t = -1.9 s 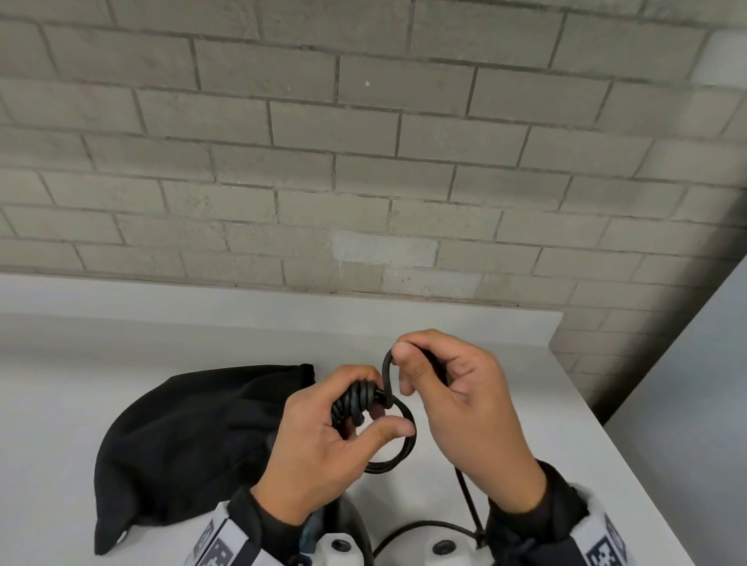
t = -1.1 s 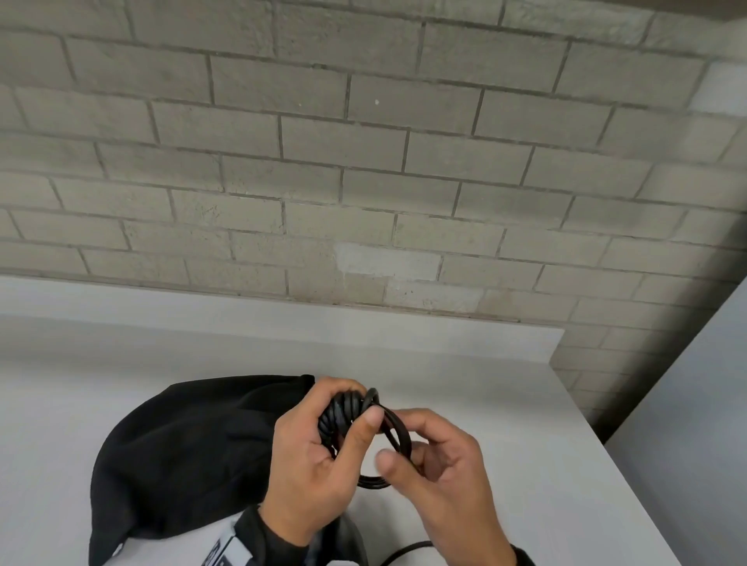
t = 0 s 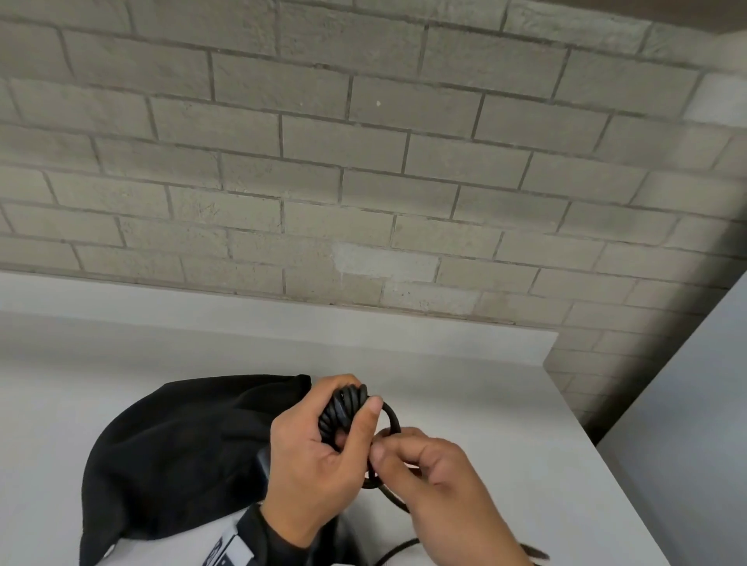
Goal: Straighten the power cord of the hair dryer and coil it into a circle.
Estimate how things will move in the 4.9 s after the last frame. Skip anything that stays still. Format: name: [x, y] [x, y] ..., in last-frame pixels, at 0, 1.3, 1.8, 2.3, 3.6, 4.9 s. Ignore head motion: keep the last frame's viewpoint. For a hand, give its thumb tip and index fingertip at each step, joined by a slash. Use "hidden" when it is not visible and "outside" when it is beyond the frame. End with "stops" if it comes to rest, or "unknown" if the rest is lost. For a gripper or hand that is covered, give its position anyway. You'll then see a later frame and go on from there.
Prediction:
black hair dryer with power cord: [356, 429] hidden hidden hidden [379, 426] [382, 448]

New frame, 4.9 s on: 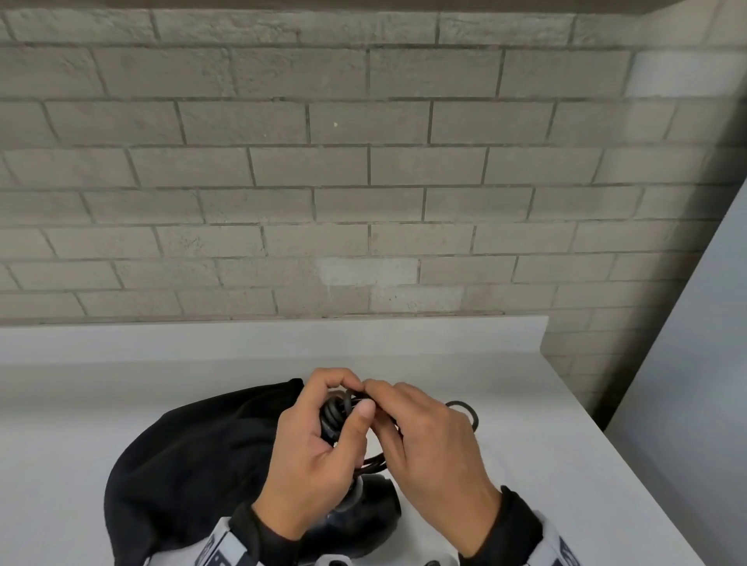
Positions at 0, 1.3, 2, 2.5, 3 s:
black hair dryer with power cord: [350, 438] [350, 444] [336, 437] [337, 435] [334, 429]
left hand: [375, 409]/[364, 394] [361, 409]/[346, 420] [344, 404]/[331, 413] [331, 390]/[339, 403] [346, 382]/[340, 394]
right hand: [364, 408]/[353, 389] [375, 366]/[366, 392] [348, 451]/[342, 435] [342, 475]/[357, 432] [339, 444]/[333, 454]

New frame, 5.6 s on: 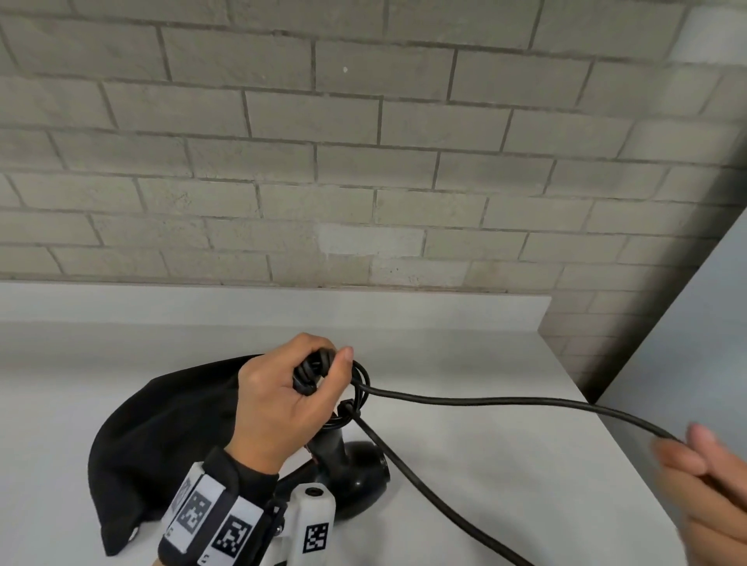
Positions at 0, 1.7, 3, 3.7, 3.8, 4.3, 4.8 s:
black hair dryer with power cord: [338, 414] [340, 425] [369, 437] [360, 436] [357, 427] [355, 421] [357, 412]
left hand: [343, 349]/[335, 362] [349, 360]/[342, 368] [393, 408]/[379, 405] [376, 410]/[371, 398] [360, 400]/[360, 389] [355, 384]/[360, 356] [365, 368]/[362, 366]

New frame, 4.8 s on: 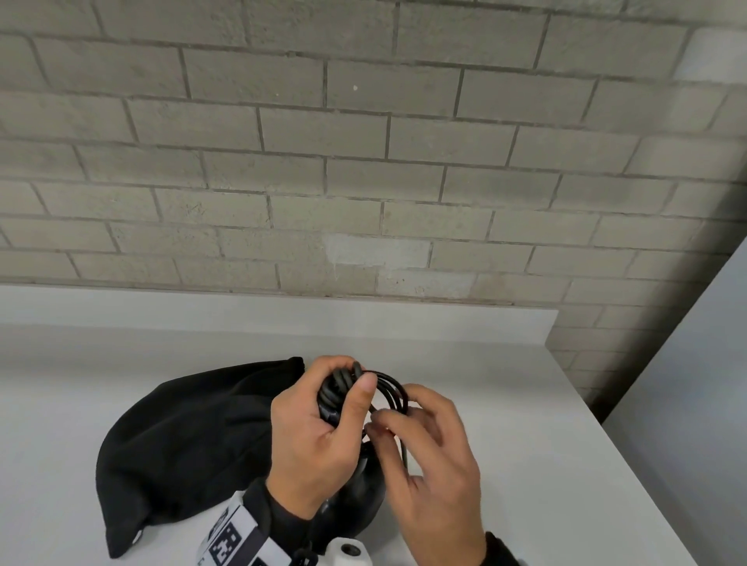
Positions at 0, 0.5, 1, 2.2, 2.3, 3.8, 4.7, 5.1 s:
black hair dryer with power cord: [360, 420] [352, 422] [356, 430] [340, 417] [341, 415] [344, 433] [368, 448] [359, 439]
left hand: [368, 377]/[365, 375] [364, 386]/[357, 377] [368, 387]/[360, 382] [341, 366]/[335, 364] [343, 364]/[334, 361] [346, 376]/[342, 375] [396, 435]/[378, 425] [371, 407]/[372, 403]
right hand: [373, 431]/[370, 416] [385, 407]/[383, 452] [410, 446]/[397, 469] [562, 457]/[600, 520] [531, 452]/[544, 502] [432, 488]/[430, 441] [390, 383]/[384, 392] [400, 401]/[369, 396]

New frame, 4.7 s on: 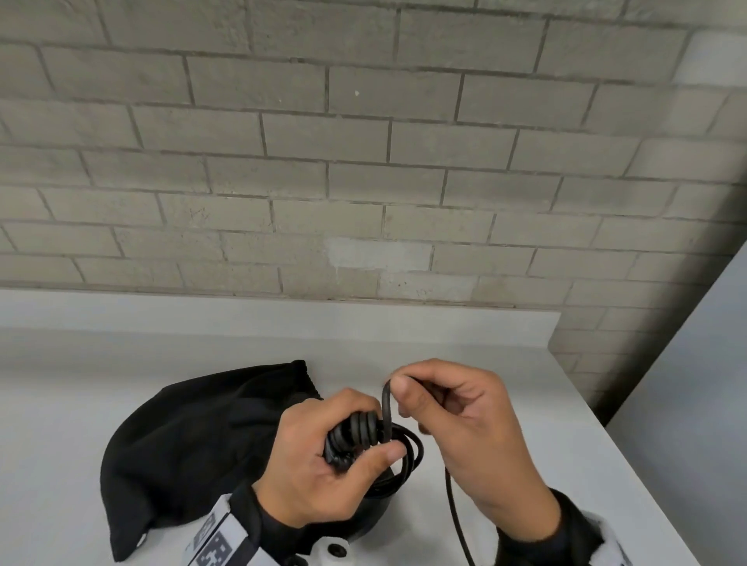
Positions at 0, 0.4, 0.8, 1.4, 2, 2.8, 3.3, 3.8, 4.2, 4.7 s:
black hair dryer with power cord: [371, 450] [362, 442] [354, 425] [353, 419] [357, 422] [333, 404] [352, 422] [359, 421] [355, 418] [360, 425]
left hand: [400, 438]/[381, 428] [375, 410]/[375, 406] [356, 390]/[361, 391] [367, 379]/[362, 376] [371, 386]/[364, 377] [333, 361]/[326, 358] [367, 378]/[353, 372] [373, 377]/[359, 375] [370, 379]/[358, 378] [379, 387]/[368, 384]
right hand: [393, 386]/[386, 395] [403, 404]/[372, 398] [362, 449]/[365, 422] [359, 428]/[357, 457] [439, 475]/[448, 500] outside [531, 464]/[541, 498] [363, 499]/[402, 441] [354, 509]/[361, 500] [381, 447]/[376, 422]

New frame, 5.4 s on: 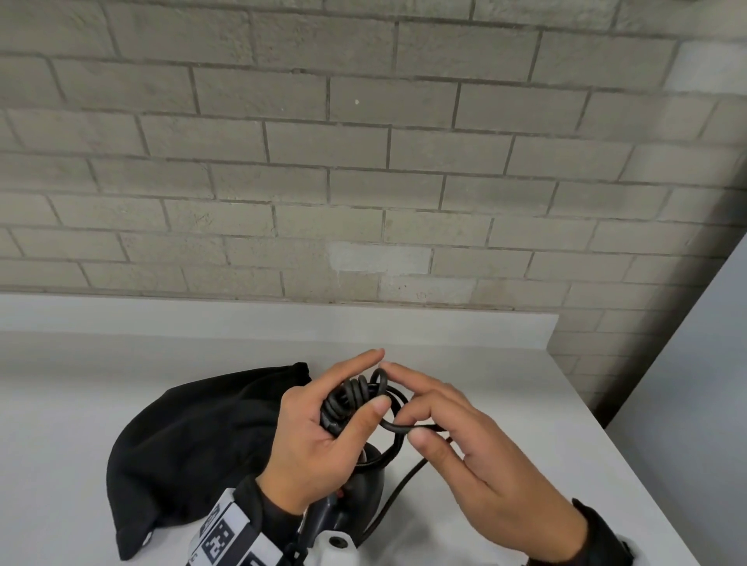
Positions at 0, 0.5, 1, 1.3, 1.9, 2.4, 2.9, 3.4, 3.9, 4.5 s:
black hair dryer with power cord: [362, 426] [364, 431] [368, 441] [355, 438] [369, 429] [379, 430] [380, 424] [374, 419] [378, 422] [402, 436]
left hand: [383, 395]/[380, 349] [379, 400]/[380, 381] [403, 425]/[387, 404] [377, 413]/[369, 395] [397, 417]/[391, 376] [421, 409]/[394, 369] [398, 382]/[380, 401] [389, 368]/[377, 396] [385, 361]/[376, 391] [414, 376]/[402, 409]
right hand: [412, 428]/[394, 432] [430, 395]/[411, 400] [398, 373]/[385, 371] [390, 391]/[377, 393] [394, 407]/[383, 403] [396, 403]/[385, 388] [380, 431]/[414, 407] [379, 412]/[376, 436] [404, 429]/[392, 438] [491, 422]/[446, 435]

